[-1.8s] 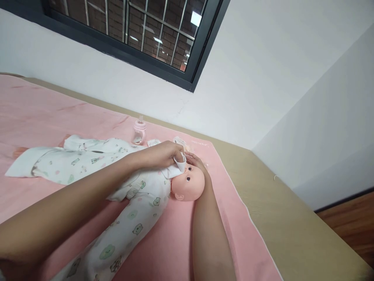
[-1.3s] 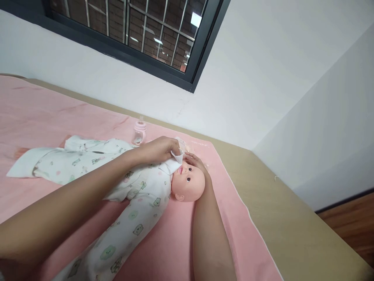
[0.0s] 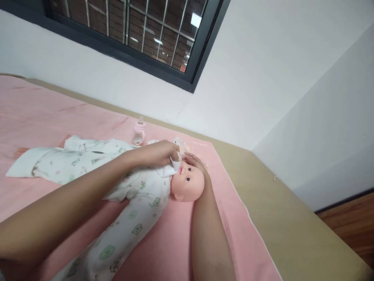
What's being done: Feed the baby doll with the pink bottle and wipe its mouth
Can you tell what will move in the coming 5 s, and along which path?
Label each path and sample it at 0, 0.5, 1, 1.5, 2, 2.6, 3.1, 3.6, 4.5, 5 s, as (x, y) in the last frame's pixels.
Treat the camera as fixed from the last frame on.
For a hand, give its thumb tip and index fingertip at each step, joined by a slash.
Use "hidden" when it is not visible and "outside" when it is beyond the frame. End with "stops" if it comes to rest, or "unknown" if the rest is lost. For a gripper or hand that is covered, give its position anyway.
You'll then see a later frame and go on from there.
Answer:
white tissue: (175, 162) (176, 165) (178, 163) (178, 165) (178, 164) (176, 166) (177, 151) (176, 149) (201, 152) (187, 146)
left hand: (166, 159)/(176, 169) (167, 161)/(175, 170) (171, 157)/(178, 165) (175, 159)/(174, 166) (170, 160)/(175, 168) (171, 163)/(175, 172) (173, 149)/(176, 153) (170, 142)/(177, 146) (156, 126)/(162, 121) (158, 130)/(161, 127)
right hand: (186, 156)/(186, 151) (187, 156)/(187, 151) (186, 155)/(185, 152) (186, 155)/(185, 152) (186, 155)/(186, 152) (187, 155)/(186, 151) (194, 148)/(192, 144) (181, 147)/(182, 146) (211, 143)/(206, 141) (191, 153)/(192, 144)

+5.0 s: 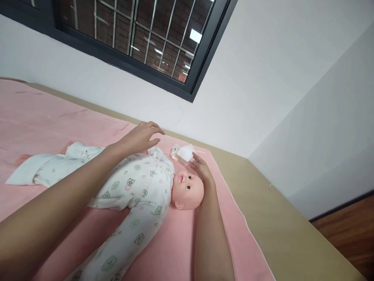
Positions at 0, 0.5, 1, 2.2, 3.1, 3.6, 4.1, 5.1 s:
pink baby bottle: (141, 139) (141, 139) (141, 139) (141, 139) (141, 139) (146, 138) (152, 137) (186, 147)
clear bottle cap: hidden hidden hidden (197, 169) (203, 170) (204, 168) (209, 158) (189, 133)
left hand: (160, 139)/(163, 135) (160, 141)/(164, 138) (162, 142)/(165, 139) (128, 128)/(127, 127) (137, 138)/(132, 126) unknown
right hand: (191, 161)/(191, 151) (191, 162)/(194, 154) (192, 162)/(193, 159) (207, 153)/(204, 151) (201, 175)/(204, 165) (202, 171)/(208, 162) (209, 154)/(211, 151) (185, 153)/(190, 121)

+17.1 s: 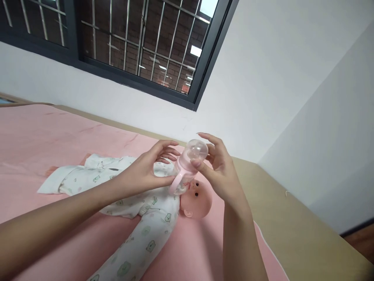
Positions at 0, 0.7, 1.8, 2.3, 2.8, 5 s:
pink baby bottle: (186, 168) (171, 170) (164, 165) (165, 164) (158, 153) (150, 151)
clear bottle cap: (197, 151) (184, 159) (184, 159) (183, 156) (210, 161) (209, 176)
left hand: (179, 177)/(179, 144) (170, 184)/(183, 162) (160, 177)/(181, 158) (166, 176)/(180, 157) (162, 165)/(165, 151) (149, 152)/(146, 141)
right hand: (193, 159)/(197, 134) (178, 166)/(181, 143) (183, 168)/(180, 149) (185, 162)/(182, 145) (206, 159)/(208, 154) (217, 170)/(216, 169)

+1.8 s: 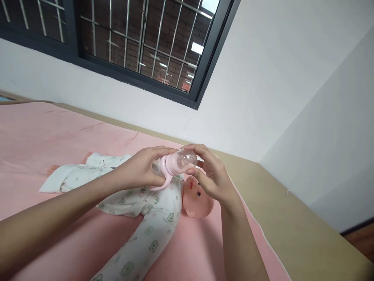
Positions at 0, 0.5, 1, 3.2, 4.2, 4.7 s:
pink baby bottle: (168, 165) (169, 165) (162, 154) (153, 150) (162, 150) (162, 150)
clear bottle cap: (188, 159) (187, 156) (213, 160) (211, 175) (211, 179) (211, 179)
left hand: (164, 177)/(184, 158) (170, 177)/(183, 157) (165, 165)/(167, 151) (151, 151)/(147, 140) (154, 132)/(150, 117) (198, 177)/(197, 180)
right hand: (187, 168)/(184, 150) (190, 162)/(186, 145) (208, 159)/(211, 153) (219, 170)/(218, 168) (226, 172)/(221, 168) (208, 171)/(202, 172)

